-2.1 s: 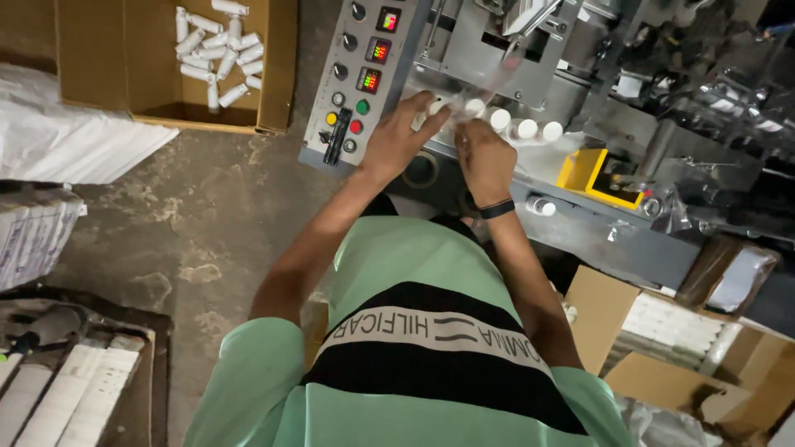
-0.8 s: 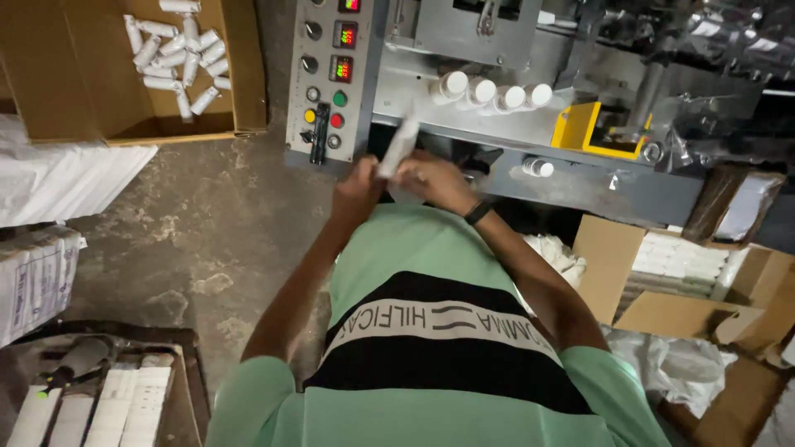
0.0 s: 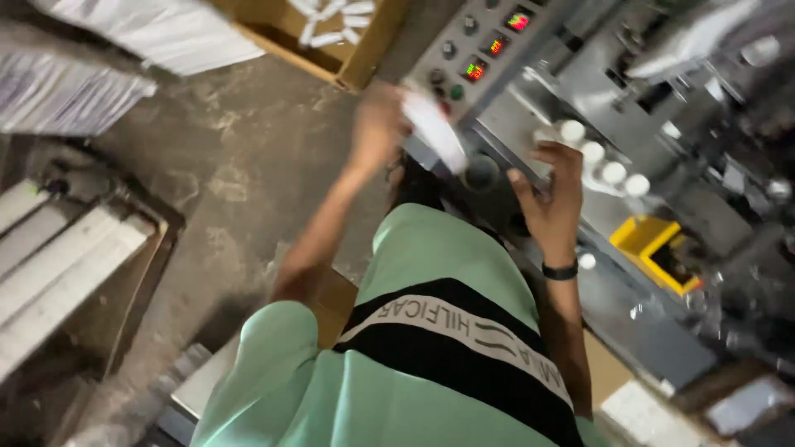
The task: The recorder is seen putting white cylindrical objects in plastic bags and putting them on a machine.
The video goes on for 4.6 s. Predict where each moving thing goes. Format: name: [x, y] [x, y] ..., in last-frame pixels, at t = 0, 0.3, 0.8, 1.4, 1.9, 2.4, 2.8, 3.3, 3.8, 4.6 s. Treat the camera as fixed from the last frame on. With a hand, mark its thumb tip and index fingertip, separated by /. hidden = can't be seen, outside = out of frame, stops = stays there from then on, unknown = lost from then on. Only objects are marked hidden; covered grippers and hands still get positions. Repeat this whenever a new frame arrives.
white paper cup stack: [434, 130] outside hidden hidden hidden hidden hidden hidden hidden hidden
white paper cup stack: [634, 186] [634, 186] [634, 186] [634, 186] [623, 175] [588, 268] [540, 207] outside hidden hidden
white paper cup stack: [610, 174] [610, 174] [610, 174] [610, 174] [610, 174] [610, 174] [610, 174] [626, 159] [659, 176] [616, 151]
clear plastic bag: [431, 128] outside hidden hidden hidden hidden hidden hidden hidden hidden
clear plastic bag: hidden hidden [573, 187] [574, 197] [622, 183] [588, 265] [542, 207] outside hidden hidden
left hand: [396, 102]/[401, 105] [488, 178]/[488, 172] [552, 214]/[549, 214] [559, 201]/[560, 199] [595, 212]/[609, 200] [544, 219]/[564, 205] [553, 192]/[569, 179] [375, 82]/[378, 80] [493, 140]/[489, 142] [505, 167]/[500, 165]
right hand: [513, 169]/[535, 153] [486, 186]/[512, 145] [547, 225]/[569, 208] [563, 227]/[564, 234] [642, 184]/[647, 168] [538, 239]/[549, 234] [584, 211]/[595, 208] [606, 164]/[644, 149] [628, 170]/[669, 160] [605, 163]/[642, 147]

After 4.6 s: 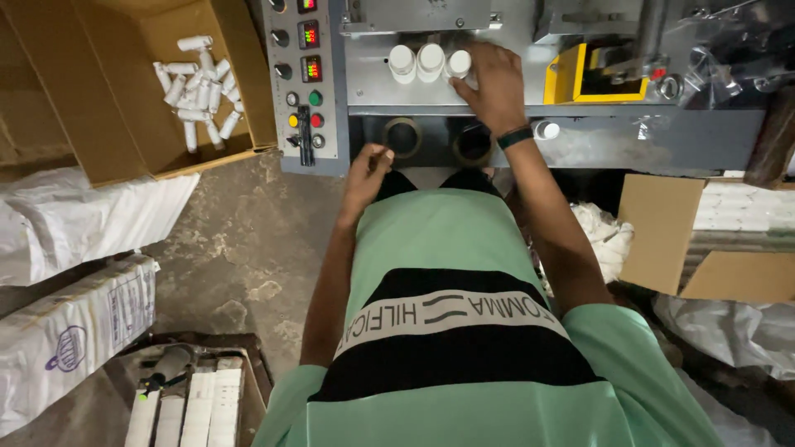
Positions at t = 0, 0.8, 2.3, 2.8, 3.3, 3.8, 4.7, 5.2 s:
white paper cup stack: [430, 61] [430, 61] [430, 61] [430, 61] [430, 61] [430, 61] [420, 61] [409, 67]
short white paper cup stack: hidden [472, 77] [472, 77] [478, 70] [483, 65] [492, 60] hidden hidden
white paper cup: hidden [448, 117] [440, 130] [427, 136] [425, 135] [417, 136] [415, 140] [414, 133]
left hand: [389, 153]/[387, 153] [403, 148]/[409, 144] [424, 129]/[432, 129] [420, 130]/[422, 131] [416, 128]/[421, 129] [416, 130]/[415, 126] [405, 127]/[412, 127] [404, 119]/[419, 119]
right hand: [453, 83]/[465, 47] [447, 132]/[457, 99] [444, 131]/[454, 104] [452, 80]/[459, 56] [471, 81]/[485, 49] [475, 75]/[496, 37] [421, 72]/[436, 33] [422, 131]/[437, 97]

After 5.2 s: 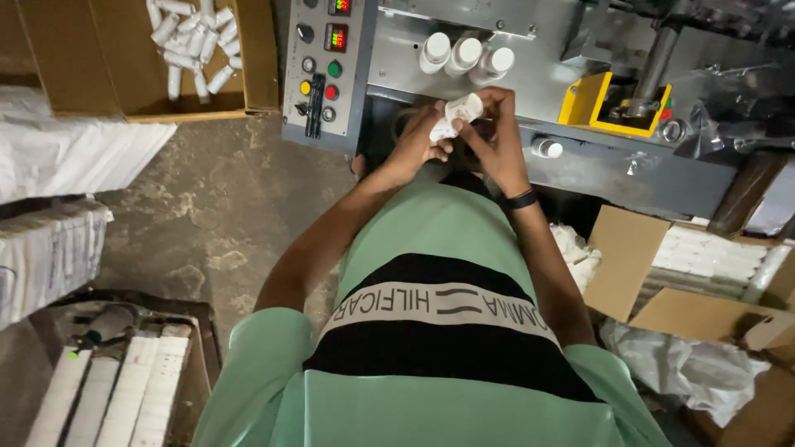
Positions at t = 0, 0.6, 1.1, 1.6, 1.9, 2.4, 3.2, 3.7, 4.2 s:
white paper cup stack: [434, 52] [438, 46] [436, 44] [436, 44] [448, 45] stops
white paper cup: [447, 123] hidden hidden hidden [417, 100] [455, 159] hidden hidden hidden
left hand: [438, 107]/[451, 112] [442, 61]/[431, 22] [436, 64]/[434, 16] [445, 67]/[431, 27] [441, 92]/[420, 69] [461, 126]/[473, 145] [471, 157]/[463, 163] [490, 154]/[482, 161] [510, 185]/[507, 189]
right hand: [459, 122]/[482, 92] [457, 64]/[480, 34] [462, 74]/[470, 23] [480, 75]/[506, 22] [478, 76]/[510, 43] [459, 156]/[459, 141] [568, 159]/[574, 161] [571, 169]/[602, 159] [654, 147]/[659, 142]

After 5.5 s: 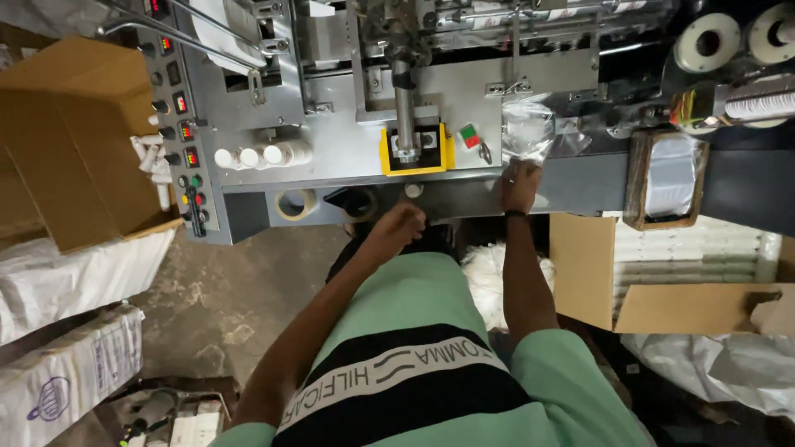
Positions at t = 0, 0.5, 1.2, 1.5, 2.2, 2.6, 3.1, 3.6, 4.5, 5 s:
white paper cup stack: [286, 154] [286, 154] [286, 154] [286, 154] [286, 154] [286, 154] [332, 135] [357, 207] [318, 244] hidden
clear plastic bag: [525, 139] [516, 140] [425, 181] [376, 204] [317, 200] [311, 194] [338, 140] [355, 198] [323, 244] hidden
clear plastic bag: hidden hidden hidden hidden hidden hidden hidden hidden [460, 177] [497, 157]
left hand: [420, 217]/[421, 217] [422, 221]/[422, 221] [429, 201]/[430, 181] [360, 199]/[365, 198] [294, 202]/[283, 200] [333, 201]/[327, 200] [332, 173]/[335, 154] [336, 183]/[344, 166] [293, 228]/[292, 220] [270, 196]/[279, 192]
right hand: [506, 172]/[520, 156] [497, 163]/[497, 157] [418, 189]/[430, 178] [379, 206]/[401, 189] [344, 216]/[335, 212] [336, 212]/[340, 203] [354, 141]/[354, 131] [330, 188]/[331, 176] [461, 186]/[480, 164] [499, 166]/[504, 170]

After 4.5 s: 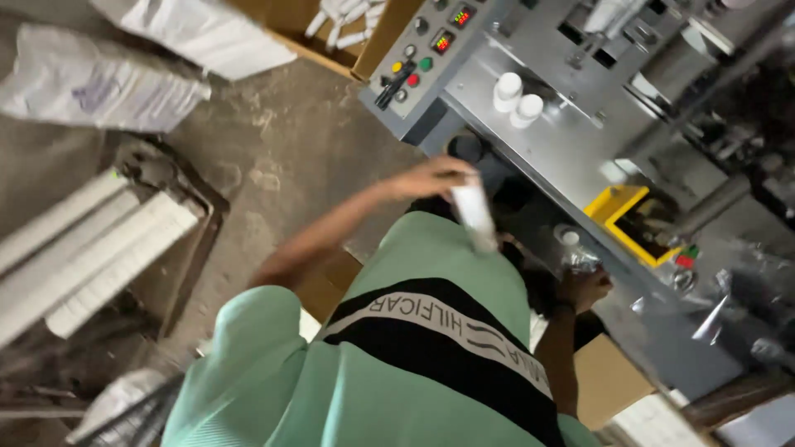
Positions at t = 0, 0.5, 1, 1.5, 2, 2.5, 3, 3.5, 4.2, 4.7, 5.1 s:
white paper cup stack: [527, 110] [527, 110] [527, 110] [527, 110] [527, 110] [527, 110] [568, 126] [581, 226] [580, 241] [505, 220] hidden
clear plastic bag: [579, 258] [646, 288] [547, 191] [520, 165] [541, 153] [542, 159] [571, 130] [586, 224] [592, 251] [519, 226] hidden
left hand: [467, 179]/[471, 172] [483, 141]/[486, 141] [570, 163]/[573, 162] [516, 124]/[508, 124] [539, 167]/[520, 159] [535, 176]/[527, 184] [545, 149]/[562, 141] [543, 177]/[557, 167] [642, 222]/[629, 229] [528, 198]/[519, 203] [311, 58]/[312, 56]
right hand: [572, 265]/[605, 266] [641, 295]/[638, 301] [555, 228]/[567, 224] [539, 199]/[538, 198] [519, 184]/[542, 164] [523, 190]/[530, 192] [593, 131]/[595, 121] [533, 185]/[537, 182] outside outside unknown

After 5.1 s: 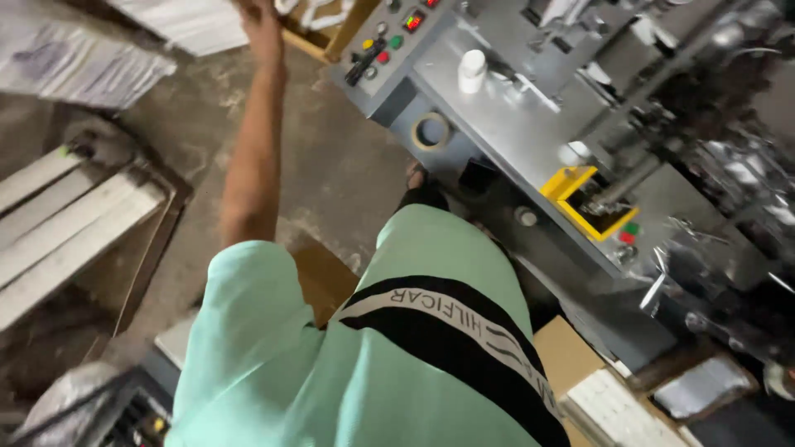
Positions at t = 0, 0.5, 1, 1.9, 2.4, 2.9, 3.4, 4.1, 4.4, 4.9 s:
long white paper cup stack: [761, 302] [490, 154] [555, 159] [454, 127] [478, 135] [472, 142] [445, 115] [353, 102] [378, 102] [427, 122]
short white paper cup stack: hidden hidden hidden [553, 118] [554, 101] [561, 123] stops
white paper cup: hidden hidden hidden hidden hidden hidden hidden hidden [435, 104] [508, 143]
left hand: outside [483, 53]/[513, 1] [482, 200]/[523, 158] [472, 111]/[481, 96] [493, 137]/[502, 108] [492, 135]/[498, 109] [456, 97]/[459, 83] [346, 79]/[349, 76] [379, 80]/[385, 75] [435, 104]/[445, 95]

